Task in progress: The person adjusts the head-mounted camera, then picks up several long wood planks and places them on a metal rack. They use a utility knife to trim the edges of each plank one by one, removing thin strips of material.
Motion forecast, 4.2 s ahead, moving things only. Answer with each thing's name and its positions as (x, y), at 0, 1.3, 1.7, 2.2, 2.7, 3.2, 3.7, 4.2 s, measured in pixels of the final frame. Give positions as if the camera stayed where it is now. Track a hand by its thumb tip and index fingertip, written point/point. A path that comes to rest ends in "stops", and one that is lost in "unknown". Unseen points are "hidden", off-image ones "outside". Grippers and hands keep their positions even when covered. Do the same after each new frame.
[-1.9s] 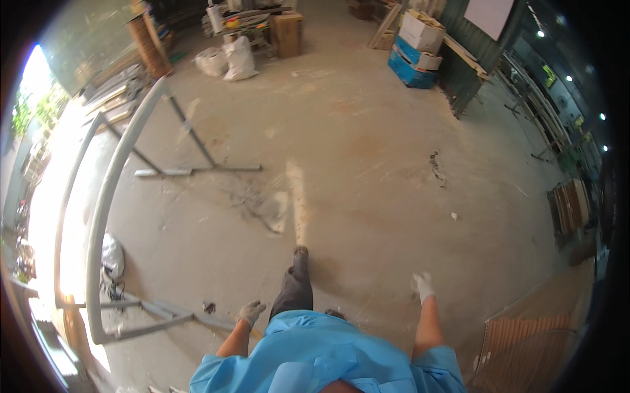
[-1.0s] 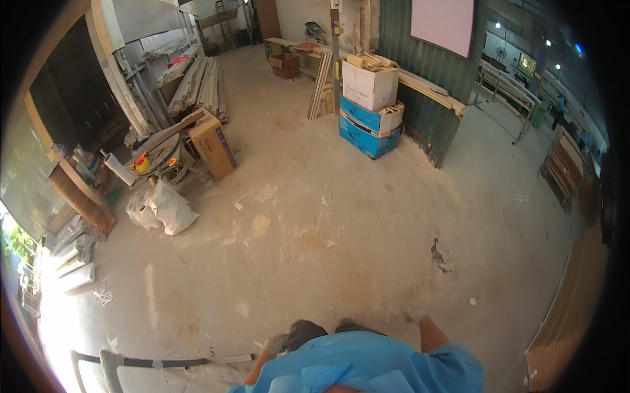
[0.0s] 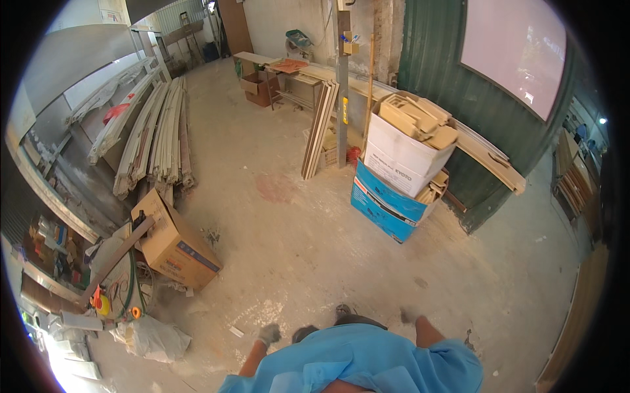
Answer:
stack of brown wood-grain planks: (318, 130) (323, 127) (322, 129) (304, 144) (283, 166) (301, 173) (392, 77) (448, 341)
brown wood-grain plank: hidden hidden hidden (306, 101) (302, 123) (321, 130) (344, 49) (457, 265)
left hand: (278, 329)/(278, 329) (274, 138)/(276, 141) (304, 113)/(310, 107) (292, 112)/(312, 105) (284, 122)/(307, 115) (298, 130)/(324, 122) (352, 20)/(376, 18) (528, 254)/(536, 279)
right hand: (398, 311)/(400, 314) (323, 93)/(336, 86) (312, 98)/(324, 87) (287, 99)/(306, 92) (293, 120)/(308, 129) (303, 121)/(318, 130) (316, 46)/(361, 41) (458, 286)/(472, 315)

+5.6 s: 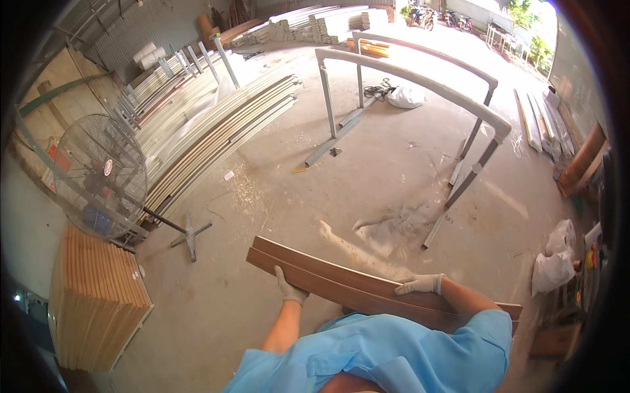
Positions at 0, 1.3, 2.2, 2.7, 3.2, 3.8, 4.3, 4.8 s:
stack of brown wood-grain planks: (364, 285) (287, 85) (333, 38) (358, 44) (365, 46) (363, 39) (355, 38) (360, 38)
brown wood-grain plank: (362, 298) (298, 88) (348, 45) (375, 49) (379, 51) (373, 46) (361, 46) (384, 41)
left hand: (278, 267)/(297, 262) (284, 81)/(290, 90) (343, 29)/(350, 35) (365, 30)/(365, 45) (358, 35)/(365, 44) (371, 31)/(376, 33) (380, 28)/(386, 32) (394, 26)/(401, 29)
right hand: (395, 294)/(389, 287) (305, 95)/(313, 104) (330, 40)/(341, 50) (357, 42)/(362, 55) (359, 42)/(367, 55) (359, 34)/(370, 39) (344, 43)/(362, 41) (360, 35)/(377, 29)

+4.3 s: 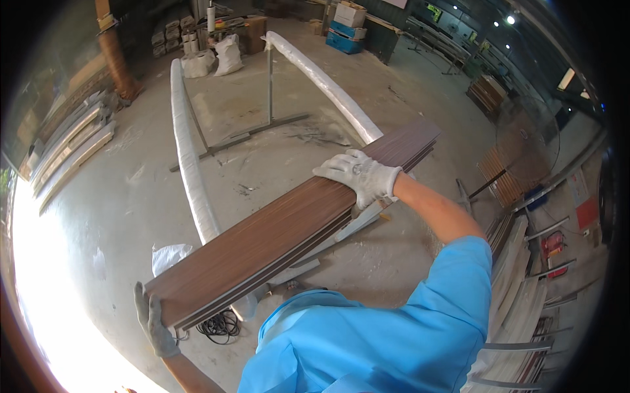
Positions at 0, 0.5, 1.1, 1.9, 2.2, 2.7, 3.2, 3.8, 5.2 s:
stack of brown wood-grain planks: (305, 241) (286, 237) (270, 250) (307, 212) stops
brown wood-grain plank: (300, 214) (251, 165) (279, 154) stops
long black rubber strip: (219, 324) (219, 324) (219, 324) (219, 324) (219, 324) (219, 324) (219, 320) (205, 325) (289, 204)
blue and black utility knife: hidden hidden hidden (173, 284) (173, 284) (183, 281) (171, 294) (200, 351) (468, 191)
left hand: (151, 295)/(146, 282) (113, 250)/(111, 237) (164, 307)/(164, 295) (218, 355)/(224, 353) (232, 358)/(238, 357) (240, 327)/(245, 325) (234, 324)/(240, 322) (220, 352)/(215, 344) (89, 266)/(87, 251)
right hand: (355, 214)/(317, 173) (334, 150)/(288, 119) (320, 200)/(289, 165) (221, 347)/(224, 343) (191, 306)/(192, 304) (184, 274)/(182, 274) (175, 292)/(175, 288) (215, 355)/(216, 350) (445, 184)/(440, 178)

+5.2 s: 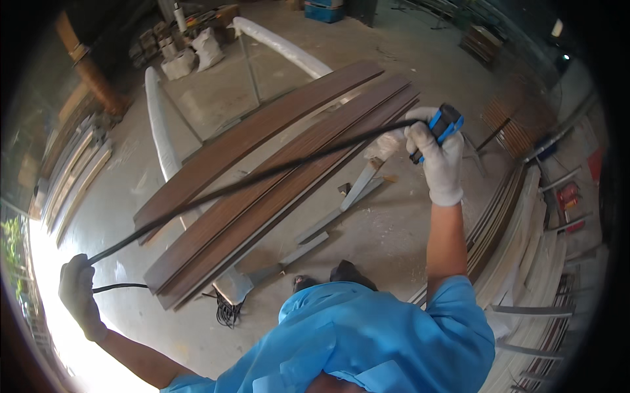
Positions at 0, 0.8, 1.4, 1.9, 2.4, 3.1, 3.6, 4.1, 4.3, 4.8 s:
long black rubber strip: (251, 180) (355, 136) (323, 162) (326, 155) (325, 148) (322, 148) (364, 120) stops
blue and black utility knife: (440, 130) (426, 81) (420, 82) (417, 83) (418, 83) (416, 85) (428, 85) (407, 92) (439, 71) (412, 90)
left hand: (85, 271)/(83, 259) (383, 124)/(375, 110) (387, 113)/(384, 113) (382, 111)/(381, 105) (395, 98)/(393, 83) (401, 94)/(395, 87) (386, 107)/(371, 88) stops
right hand: (415, 127)/(410, 122) (416, 90)/(417, 95) (409, 91)/(410, 96) (406, 92)/(405, 92) (405, 89)/(401, 93) (407, 88)/(403, 89) (422, 95)/(418, 88) (409, 99)/(400, 95) (434, 75)/(433, 73) (415, 101)/(406, 98)

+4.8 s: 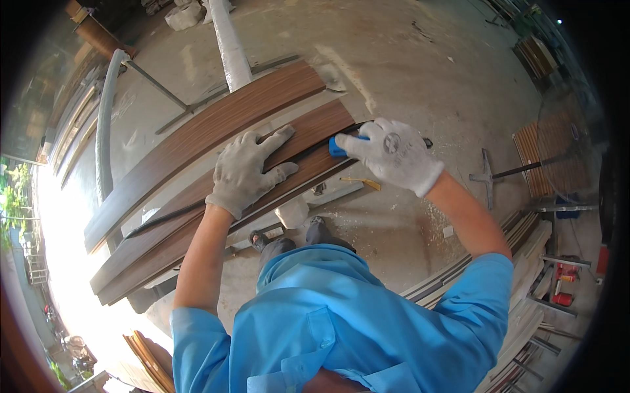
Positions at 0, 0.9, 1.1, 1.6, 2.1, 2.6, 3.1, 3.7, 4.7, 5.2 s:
long black rubber strip: (290, 160) (235, 211) (214, 207) (194, 223) (198, 240) (166, 241) (172, 236) (141, 263) (149, 261) (130, 278)
blue and black utility knife: (346, 145) (412, 153) (386, 155) (380, 129) (281, 180) (232, 209) (279, 189) (197, 234) (154, 266) (160, 263)
left hand: (294, 168)/(284, 131) (208, 232)/(204, 224) (179, 235)/(178, 231) (181, 243)/(177, 234) (189, 248)/(187, 242) (156, 255)/(154, 246) (114, 284)/(113, 279) (130, 275)/(125, 271) (102, 300)/(103, 299) (109, 302)/(106, 297)
right hand: (366, 153)/(347, 146) (399, 162)/(409, 148) (373, 162)/(394, 142) (374, 136)/(390, 128) (272, 197)/(295, 182) (233, 221)/(237, 195) (282, 201)/(287, 181) (197, 244)/(204, 235) (157, 274)/(154, 262) (159, 268)/(162, 259)

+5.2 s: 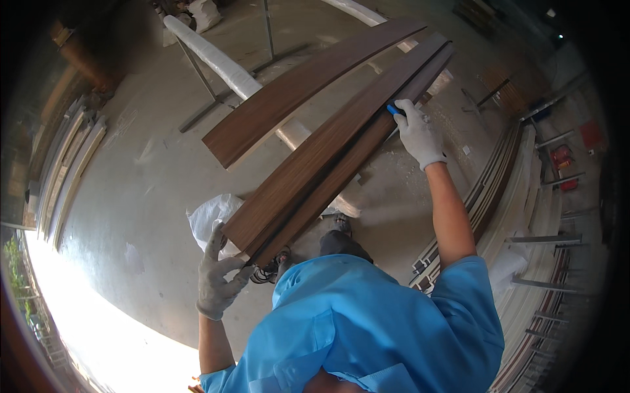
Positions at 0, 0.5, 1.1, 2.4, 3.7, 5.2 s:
long black rubber strip: (330, 169) (316, 185) (314, 180) (305, 188) (312, 187) (341, 149)
blue and black utility knife: (395, 111) (367, 137) (318, 208) (305, 241) (288, 287) (432, 198)
left hand: (251, 272)/(246, 263) (266, 277)/(261, 268) (260, 265)/(257, 254) (249, 272)/(233, 255) (242, 280)/(244, 250) (214, 273)/(231, 272)
right hand: (398, 113)/(399, 103) (368, 145)/(372, 133) (316, 217)/(316, 196) (295, 238)/(305, 211) (294, 306)/(298, 291) (425, 210)/(424, 214)

